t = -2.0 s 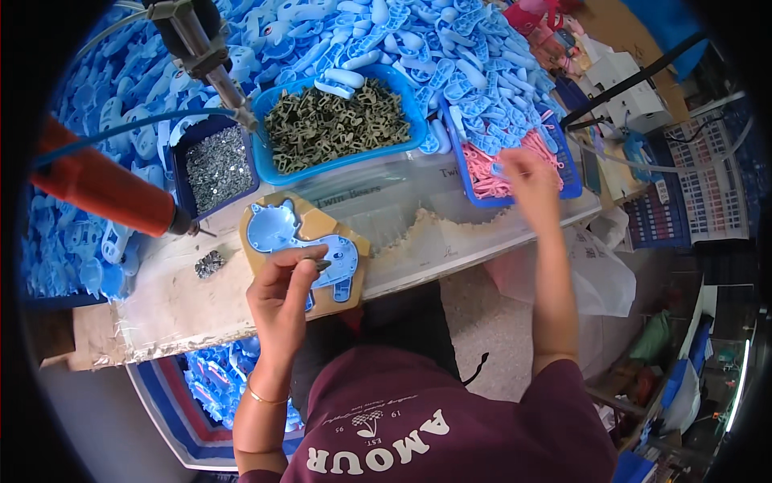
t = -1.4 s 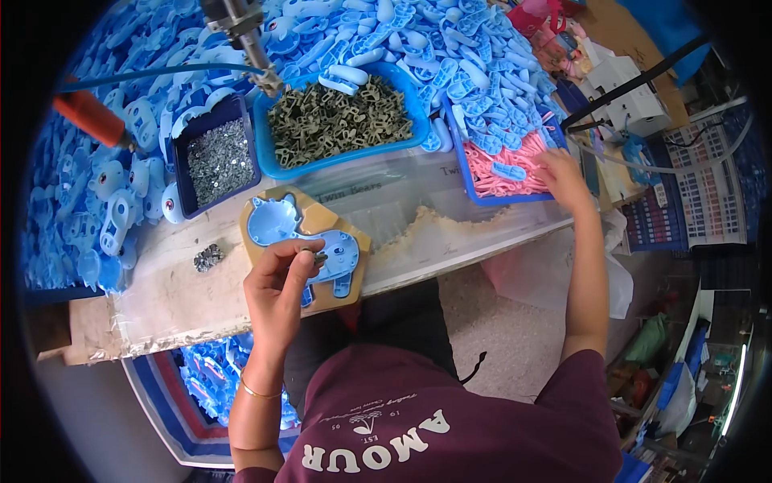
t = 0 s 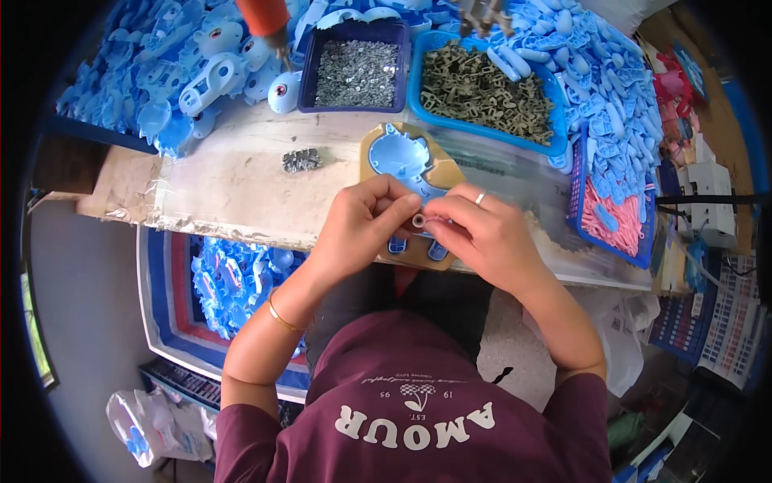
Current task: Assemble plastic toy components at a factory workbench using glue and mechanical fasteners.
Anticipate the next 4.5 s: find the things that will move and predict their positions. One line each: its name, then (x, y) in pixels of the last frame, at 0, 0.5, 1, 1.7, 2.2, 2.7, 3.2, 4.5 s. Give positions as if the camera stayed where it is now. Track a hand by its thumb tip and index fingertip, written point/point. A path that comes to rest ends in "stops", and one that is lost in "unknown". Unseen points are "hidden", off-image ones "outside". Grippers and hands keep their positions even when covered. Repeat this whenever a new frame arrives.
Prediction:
pink plastic lever: (428, 221) (407, 207) (425, 210) (423, 207) (433, 211) stops
small olive clip: (413, 219) hidden hidden hidden (404, 205) stops
orange electric screwdriver: (264, 14) (264, 14) (264, 14) (264, 14) outside outside (437, 1) (542, 117)
left hand: (413, 199)/(413, 203) (365, 185)/(369, 174) (395, 239)/(406, 215) (394, 234)/(404, 211) (351, 145)/(347, 139) (368, 88)/(364, 83) (392, 138)/(385, 124) (430, 241)/(432, 215)
right hand: (435, 227)/(430, 212) (412, 212)/(413, 204) (435, 213)/(434, 202) (446, 218)/(452, 215) unknown

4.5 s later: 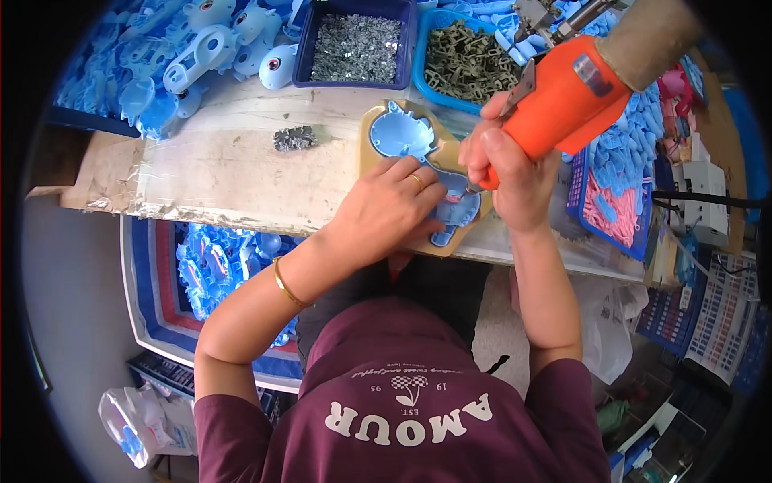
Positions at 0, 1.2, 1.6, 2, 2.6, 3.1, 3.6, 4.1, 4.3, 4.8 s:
blue toy animal body shell: (420, 157) (420, 157) (420, 157) (420, 157) (415, 222) hidden hidden hidden hidden hidden
pink plastic lever: (450, 199) (450, 199) (450, 199) (450, 199) (411, 239) hidden hidden hidden hidden hidden
orange electric screwdriver: (561, 103) outside stops
black and steel pneumatic screwdriver with blue hose: (567, 18) outside (553, 57) (550, 62) outside outside stops
small blue toy leg: hidden hidden hidden hidden hidden hidden (509, 180) (440, 200) (413, 192) (401, 193)
small blue toy leg: hidden hidden hidden hidden hidden hidden hidden hidden (558, 38) (417, 204)
left hand: (431, 225)/(434, 198) (406, 229)/(421, 196) (412, 231)/(418, 197) (409, 230)/(417, 195) (346, 265)/(350, 252) (261, 275)/(258, 229) (464, 233)/(495, 208) (414, 253)/(430, 223) (400, 236)/(411, 210) (398, 236)/(408, 214)

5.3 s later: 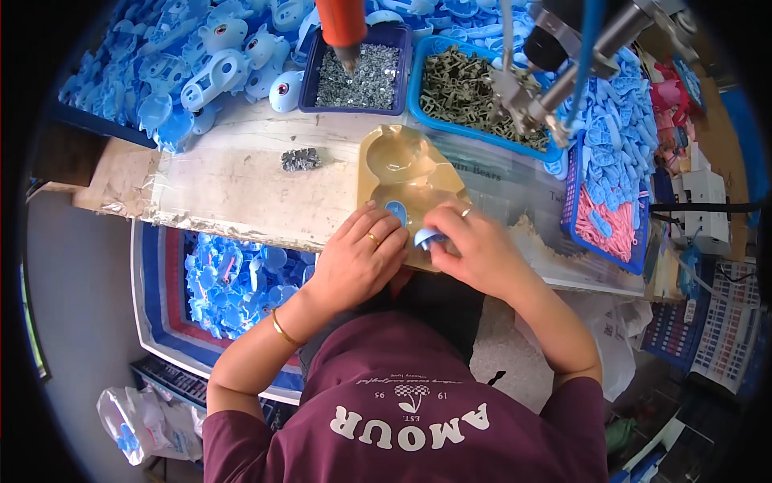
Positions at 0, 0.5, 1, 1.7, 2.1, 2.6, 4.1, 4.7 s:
blue toy animal body shell: hidden hidden hidden (421, 197) (413, 195) (424, 194) (410, 185) (410, 185)
small blue toy leg: (396, 214) (394, 212) (395, 241) stops
left hand: (398, 252)/(407, 232) (398, 255)/(403, 232) (216, 98)/(201, 61) (410, 270)/(406, 240) (401, 254)/(406, 217) (431, 238)/(439, 189) (418, 206)/(420, 200) (413, 211)/(417, 202)
right hand: (438, 241)/(424, 221) (445, 240)/(448, 209) (446, 227)/(444, 210) (445, 255)/(449, 195) (455, 248)/(460, 186) (452, 246)/(458, 200) (615, 225)/(615, 217) (618, 249)/(620, 241)

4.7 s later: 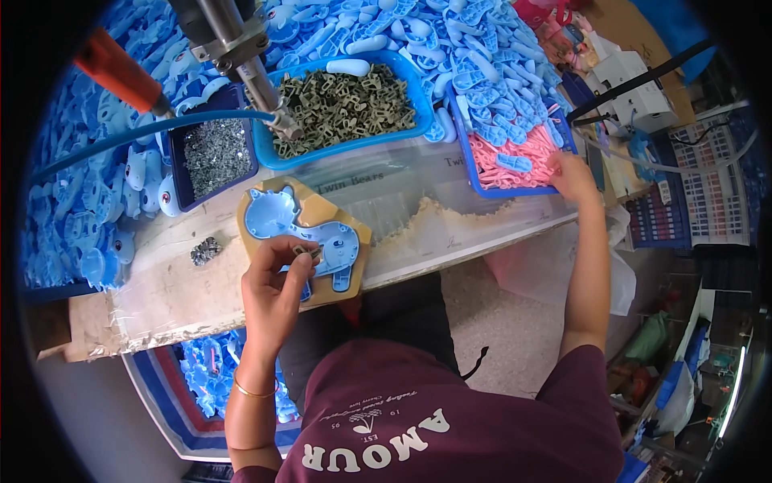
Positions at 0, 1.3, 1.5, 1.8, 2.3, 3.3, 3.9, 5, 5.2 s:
pink plastic lever: hidden (328, 248) (314, 253) (311, 247) (319, 264) (304, 250) (318, 246) (307, 253) (307, 253)
small olive clip: (309, 252) (313, 250) (307, 256) (305, 254) (308, 261) hidden hidden (285, 256) (285, 256)
orange electric screwdriver: (121, 72) (121, 72) (121, 72) (121, 72) (121, 72) (121, 72) (121, 72) (133, 118) (150, 115)
left hand: (303, 256)/(305, 246) (293, 234)/(302, 238) (293, 240)/(301, 248) (290, 238)/(300, 247) (296, 252)/(305, 260) (304, 283)/(298, 261) (303, 285)/(302, 258) (239, 156)/(236, 152) (246, 154)/(240, 148)
right hand: (554, 176)/(553, 167) (335, 247)/(318, 236) (324, 250)/(312, 239) (326, 250)/(312, 231) (332, 272)/(319, 262) (314, 254)/(313, 246) (341, 244)/(346, 239) (124, 148)/(141, 102) (150, 161)/(164, 111)

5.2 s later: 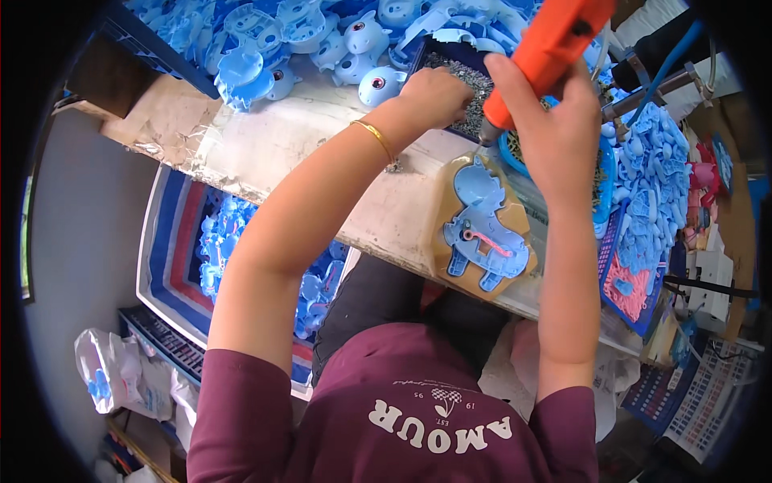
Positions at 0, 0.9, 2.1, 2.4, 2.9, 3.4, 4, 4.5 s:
orange electric screwdriver: (545, 51) (599, 105) (614, 127) (617, 132) (629, 158) (638, 174) (616, 186) (627, 186)
left hand: (462, 116)/(457, 106) (483, 196)/(484, 185) (459, 107)/(452, 99) (482, 175)/(481, 162) (508, 248)/(504, 235) (513, 266)/(511, 254) (501, 275)/(516, 239) (504, 264)/(511, 248)
right hand: (487, 65)/(517, 45) (557, 145)/(544, 98) unknown

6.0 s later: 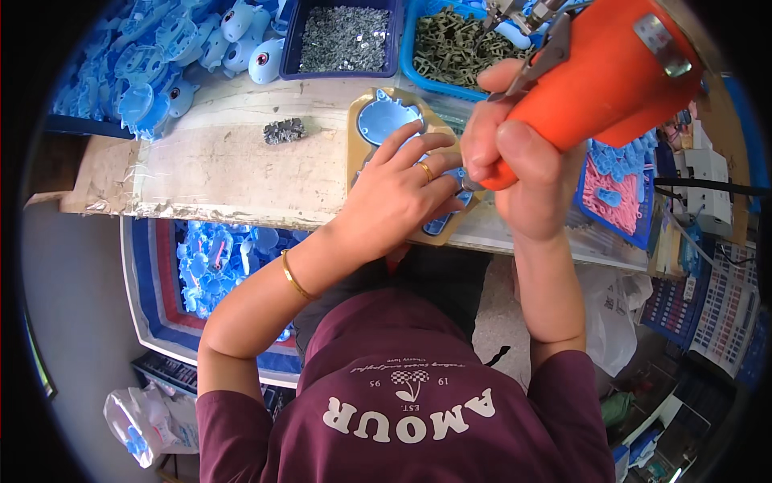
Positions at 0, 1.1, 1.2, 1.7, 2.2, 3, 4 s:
orange electric screwdriver: (589, 91) (557, 83) (548, 82) (503, 23) (245, 5) stops
black and steel pneumatic screwdriver with blue hose: hidden hidden hidden hidden hidden (542, 36) outside
left hand: (451, 200)/(447, 184) (440, 215)/(438, 172) (440, 214)/(435, 176) (427, 214)/(423, 179) (411, 219)/(415, 185) (411, 216)/(413, 180) (249, 274)/(238, 232)
right hand: (499, 122)/(477, 68) (477, 115)/(471, 84) (468, 119)/(466, 90) (474, 71)/(456, 12) unknown

